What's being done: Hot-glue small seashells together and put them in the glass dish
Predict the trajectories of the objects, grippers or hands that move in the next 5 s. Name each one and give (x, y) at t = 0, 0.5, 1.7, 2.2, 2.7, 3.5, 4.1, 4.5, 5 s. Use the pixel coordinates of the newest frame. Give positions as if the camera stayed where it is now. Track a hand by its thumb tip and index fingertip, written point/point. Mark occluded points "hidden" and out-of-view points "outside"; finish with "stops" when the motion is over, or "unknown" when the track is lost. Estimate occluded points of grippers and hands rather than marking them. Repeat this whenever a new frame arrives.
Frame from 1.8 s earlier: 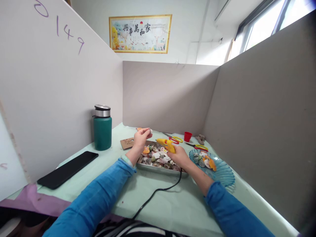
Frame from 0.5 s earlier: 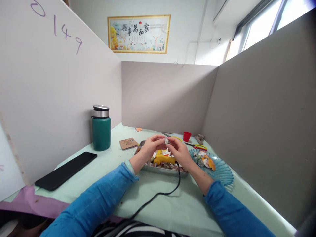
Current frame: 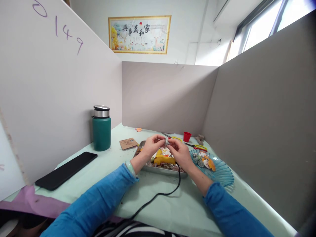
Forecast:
left hand: (166, 141)/(165, 140) (165, 141)/(164, 143) (164, 139)/(165, 139) (167, 142)/(167, 141) (167, 142)/(166, 142) (169, 147)/(169, 142) stops

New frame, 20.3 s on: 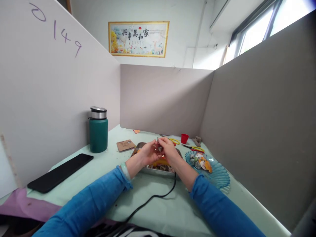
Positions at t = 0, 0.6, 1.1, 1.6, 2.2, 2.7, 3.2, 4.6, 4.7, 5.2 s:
yellow hot glue gun: (160, 162) (160, 162) (160, 162) (160, 162) (160, 162) (160, 162) (160, 157) (166, 143) stops
small glued seashell cluster: (159, 147) (155, 147) (156, 145) (160, 144) (161, 145) (159, 144) (153, 139) stops
left hand: (159, 140)/(160, 144) (157, 143)/(160, 145) (158, 143)/(159, 147) (160, 142)/(161, 145) (163, 146)/(163, 147) (160, 142)/(161, 145) (154, 139)/(155, 139) (152, 138)/(154, 136) (152, 138)/(154, 137) (150, 139)/(152, 140)
right hand: (159, 139)/(159, 141) (163, 141)/(163, 143) (163, 145)/(162, 147) (164, 145)/(162, 146) (164, 145)/(163, 147) (161, 147)/(161, 146) (162, 160)/(162, 156) (161, 152)/(160, 150) stops

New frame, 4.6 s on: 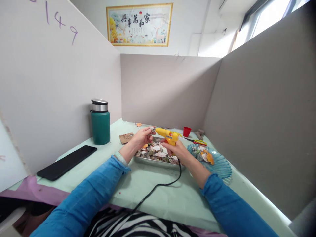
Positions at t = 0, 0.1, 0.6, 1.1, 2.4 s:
small glued seashell cluster: (153, 130) (153, 130) (152, 132) (163, 139) (159, 136)
left hand: (154, 130)/(156, 128) (153, 130)/(156, 129) (152, 131)/(154, 132) (165, 138)/(166, 140) (161, 136)/(162, 135)

